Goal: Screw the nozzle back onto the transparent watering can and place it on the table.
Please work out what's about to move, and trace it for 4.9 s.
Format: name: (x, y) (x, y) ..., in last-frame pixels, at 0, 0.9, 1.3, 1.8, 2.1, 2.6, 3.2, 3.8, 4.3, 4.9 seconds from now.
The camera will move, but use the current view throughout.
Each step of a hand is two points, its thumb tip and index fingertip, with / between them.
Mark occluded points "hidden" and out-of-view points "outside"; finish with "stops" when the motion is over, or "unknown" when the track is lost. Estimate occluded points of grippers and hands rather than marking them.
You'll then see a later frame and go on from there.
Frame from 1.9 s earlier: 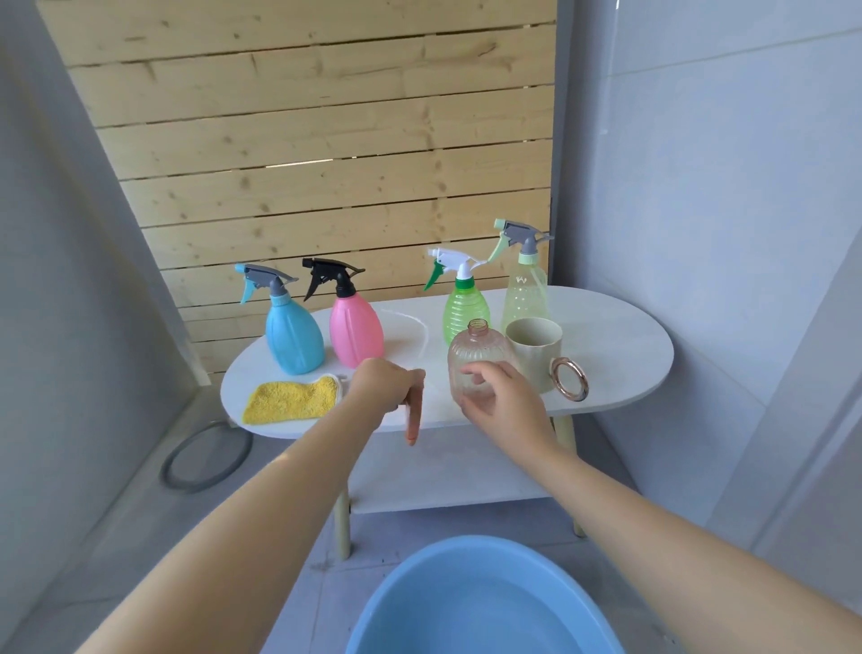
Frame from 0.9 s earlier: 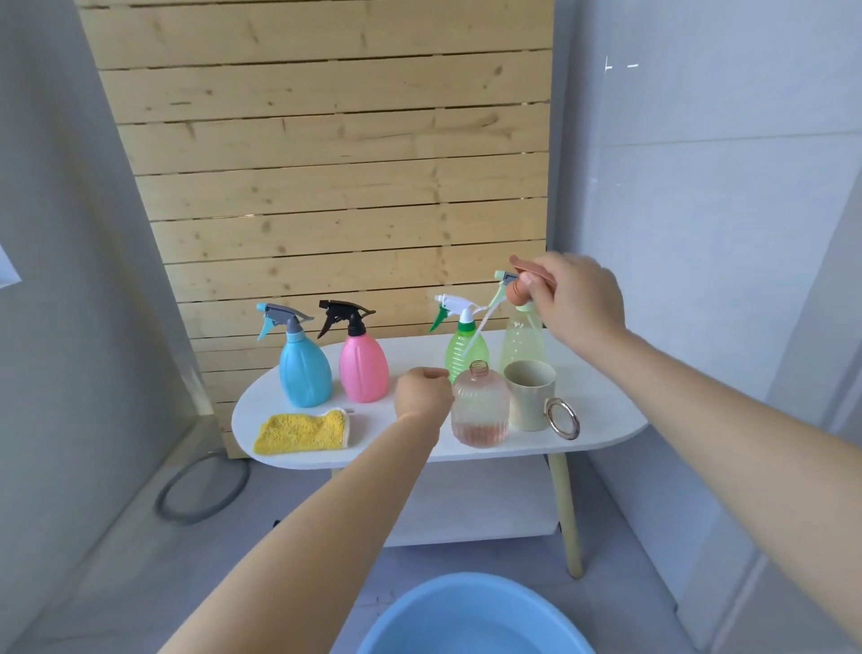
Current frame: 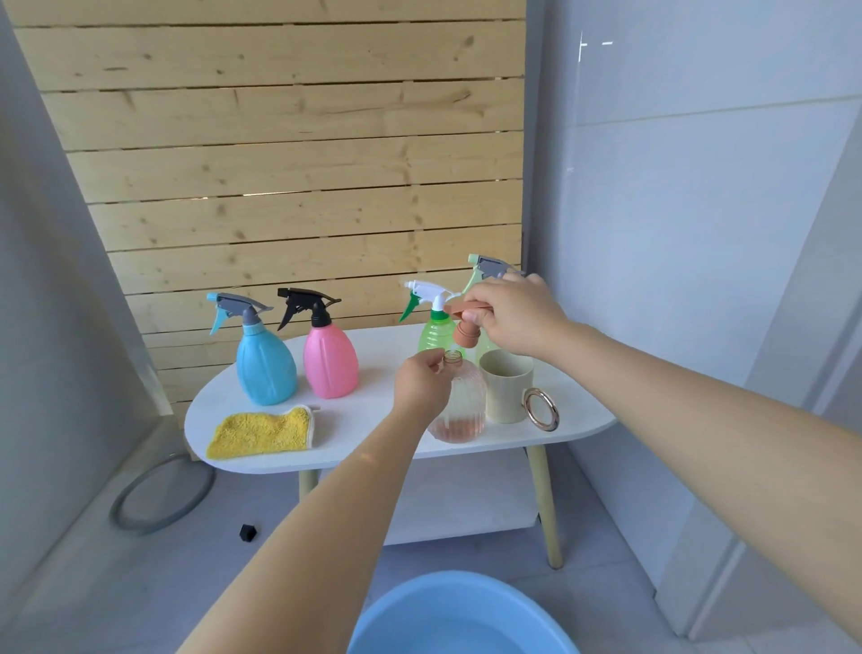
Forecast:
salmon spray nozzle: (469, 317) (460, 338) (457, 339) (458, 339) (454, 343) (446, 343) (433, 345) (438, 333) (452, 332) (460, 343)
left hand: (453, 361)/(454, 366) (465, 352)/(452, 348) (458, 358)/(449, 353) (460, 367)/(449, 350) (474, 394)/(432, 359) (476, 400)/(432, 362) (476, 404)/(431, 348) (475, 405)/(435, 365) stops
right hand: (465, 303)/(461, 308) (451, 333)/(459, 342) (437, 335)/(435, 334) (460, 327)/(444, 330) (446, 325)/(444, 336) (453, 342)/(434, 332) (426, 339)/(430, 335) (434, 325)/(450, 330) (450, 331)/(432, 317) (431, 334)/(432, 324)

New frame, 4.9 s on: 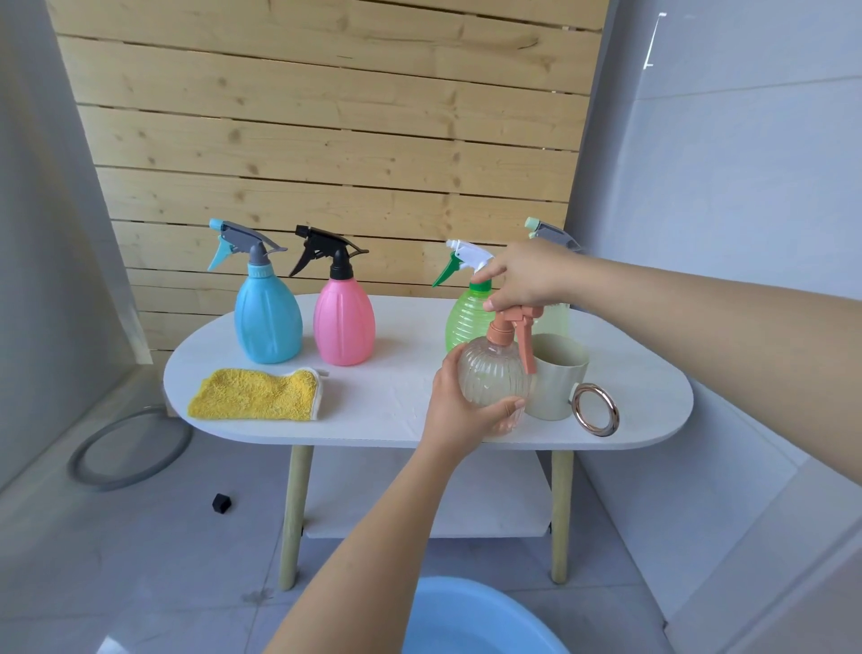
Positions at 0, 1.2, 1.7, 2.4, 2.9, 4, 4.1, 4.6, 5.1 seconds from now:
salmon spray nozzle: (513, 318) (496, 297) (503, 309) (511, 313) (491, 307) (511, 314) (511, 316) (513, 311) (489, 313)
right hand: (482, 302)/(480, 292) (504, 300)/(485, 262) (501, 307)/(521, 283) (531, 297)/(488, 294) (478, 285)/(492, 300) (490, 293)/(531, 303) (494, 294)/(523, 310) (550, 310)/(501, 302) (473, 300)/(492, 295)

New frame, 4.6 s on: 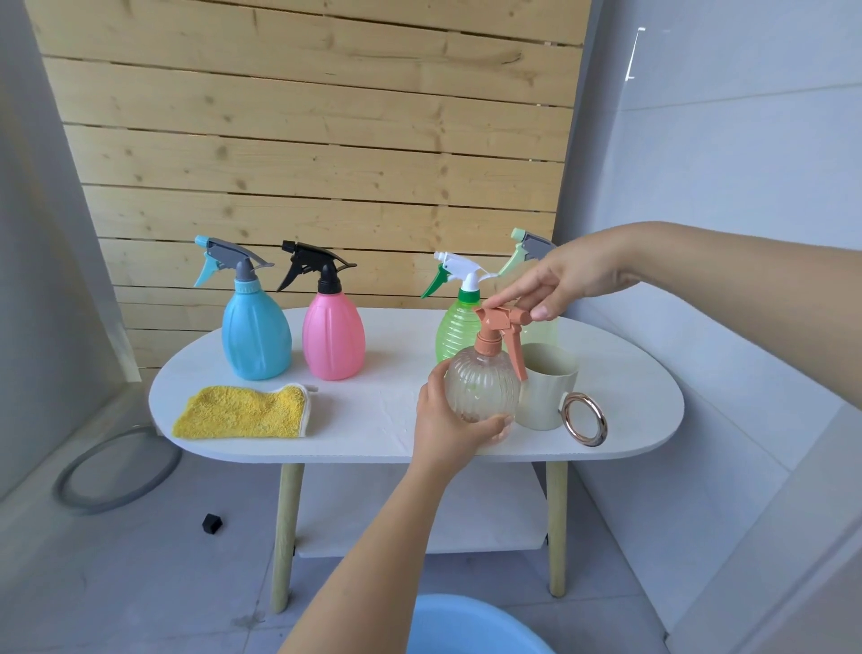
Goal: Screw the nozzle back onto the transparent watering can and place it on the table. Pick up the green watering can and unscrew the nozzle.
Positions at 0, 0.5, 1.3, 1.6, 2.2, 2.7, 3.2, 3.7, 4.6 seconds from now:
salmon spray nozzle: (500, 322) (476, 325) (431, 297) (391, 283) (396, 272) stops
transparent ribbed bottle: (482, 390) (483, 389) (442, 372) (404, 347) (405, 337) stops
green ribbed bottle: (459, 330) (459, 330) (459, 330) (459, 330) (459, 330) (477, 337) (477, 350) (462, 424) (481, 604)
white and green spray nozzle: (459, 268) (459, 268) (459, 268) (459, 268) (459, 268) (460, 268) (453, 281) (426, 318) (410, 569)
left hand: (504, 414)/(453, 358) (507, 414)/(453, 360) (466, 399)/(421, 347) (423, 371)/(365, 330) (415, 354)/(372, 328) (437, 335)/(448, 303) (432, 347)/(441, 322) (419, 381)/(421, 367) (408, 525)/(397, 537)
right hand: (537, 320)/(489, 314) (460, 312)/(479, 307) (456, 323)/(459, 292) (437, 324)/(437, 330) (437, 328)/(431, 336) (469, 316)/(480, 304) (472, 320)/(469, 316) (443, 382)/(448, 360) (453, 613)/(440, 528)

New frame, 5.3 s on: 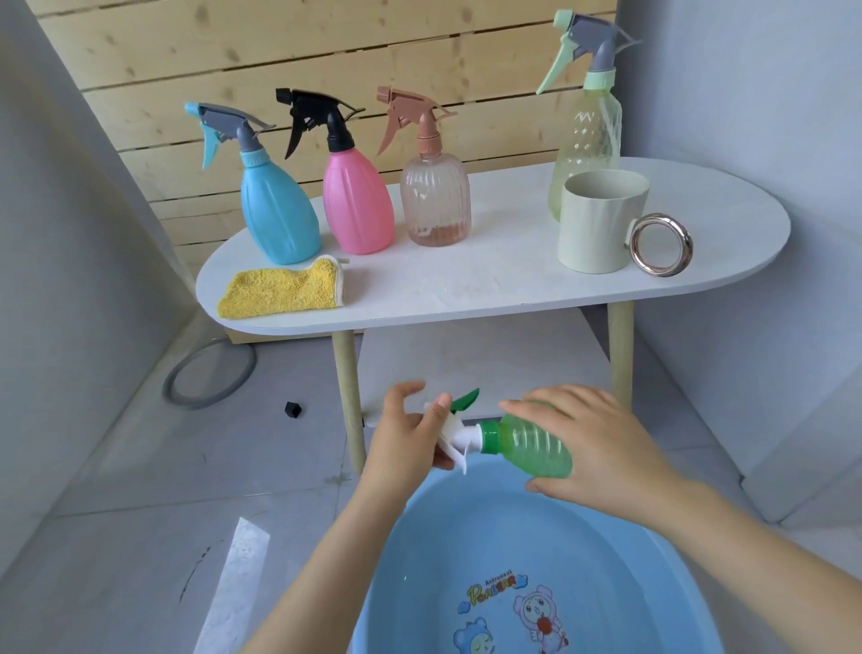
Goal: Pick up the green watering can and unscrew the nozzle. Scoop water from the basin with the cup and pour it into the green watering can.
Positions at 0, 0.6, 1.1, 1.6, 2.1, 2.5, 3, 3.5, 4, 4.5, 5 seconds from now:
green ribbed bottle: (537, 448) (564, 453) (602, 451) (605, 449) (554, 392) (578, 376) (550, 369) (576, 354) (554, 414) (474, 552) (471, 627)
white and green spray nozzle: (458, 433) (483, 429) (421, 401) (389, 381) (415, 291) (420, 269) stops
cream mug with ring handle: (601, 220) (601, 220) (601, 220) (601, 220) (601, 220) (601, 220) (601, 220) (591, 224) (602, 274) (536, 461) (536, 538)
left hand: (445, 390)/(435, 384) (475, 421)/(477, 424) (400, 372)/(399, 414) (361, 357)/(359, 405) (410, 276)/(417, 305) (428, 296)/(425, 273) (558, 378)/(517, 319) (582, 356)/(532, 320) (562, 419)/(513, 370) (503, 552)/(462, 500) (506, 608)/(469, 561)
right hand: (526, 502)/(502, 404) (539, 496)/(520, 405) (563, 473)/(564, 398) (562, 465)/(571, 393) (505, 413)/(524, 339) (526, 369)/(542, 315) (555, 316)/(533, 304) (637, 234)/(659, 216) (657, 278)/(645, 332) (576, 460)/(592, 499) (540, 550)/(574, 551)

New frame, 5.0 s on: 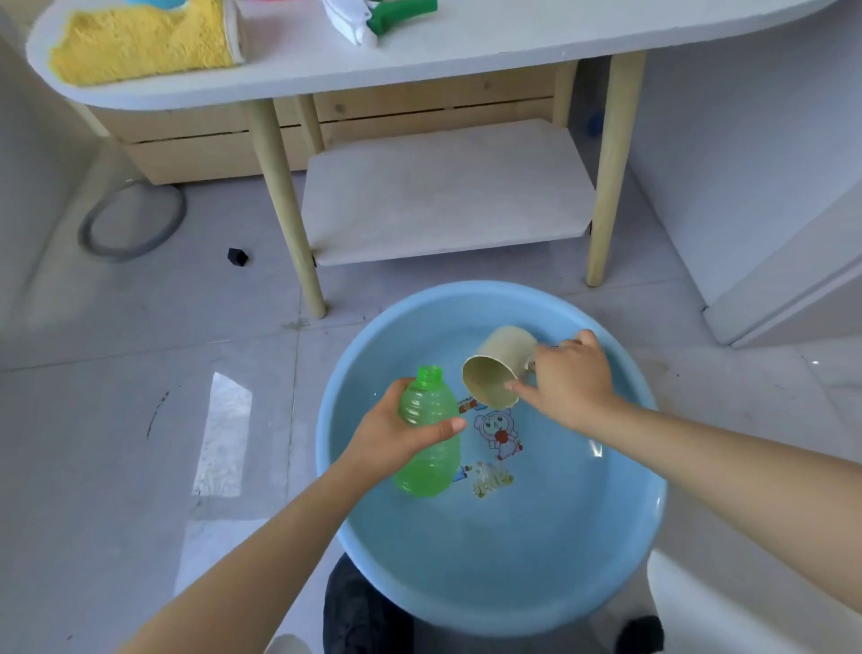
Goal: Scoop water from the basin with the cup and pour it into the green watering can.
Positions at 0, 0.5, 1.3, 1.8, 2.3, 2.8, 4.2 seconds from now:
green ribbed bottle: (428, 434) (424, 441) (447, 421) stops
cream mug with ring handle: (500, 367) (508, 398) (493, 341) (470, 330) (470, 322) (471, 316) (460, 313)
left hand: (465, 419)/(431, 384) (462, 433)/(424, 398) (482, 437)/(448, 384) stops
right hand: (503, 372)/(537, 372) (509, 408)/(540, 404) (513, 350)/(559, 371) (490, 345)/(547, 367) (492, 346)/(532, 357) (492, 340)/(535, 351) (485, 346)/(533, 344)

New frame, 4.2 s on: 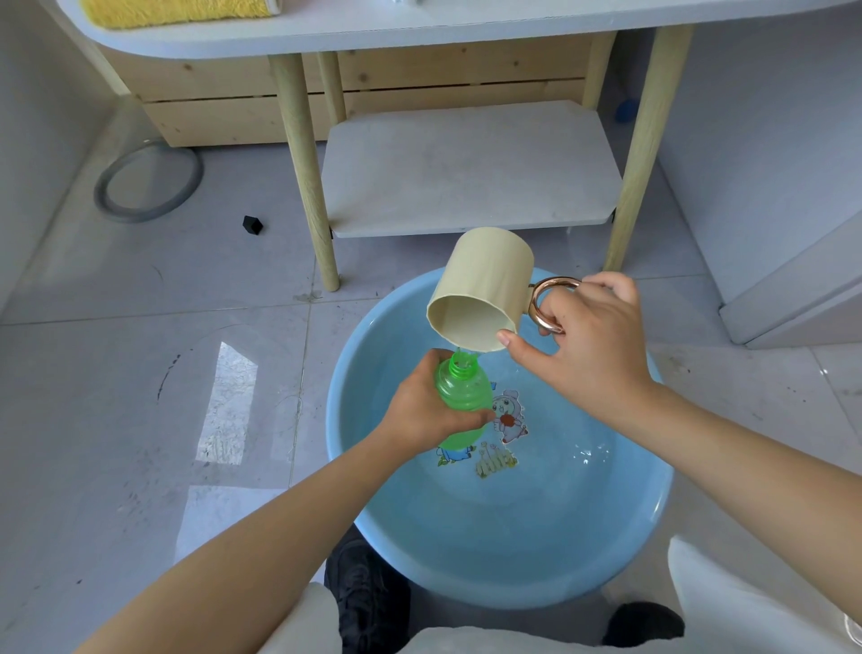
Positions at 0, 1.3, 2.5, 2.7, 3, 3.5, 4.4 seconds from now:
green ribbed bottle: (463, 396) (459, 395) (445, 402) (451, 401) stops
cream mug with ring handle: (481, 289) (503, 291) (506, 345) (508, 325) (489, 309) (485, 298) (477, 289)
right hand: (505, 324)/(554, 325) (511, 318)/(554, 331) (521, 347)/(564, 371) (526, 331)/(555, 352) (508, 325)/(561, 351) (506, 327)/(551, 337) (504, 324)/(548, 329)

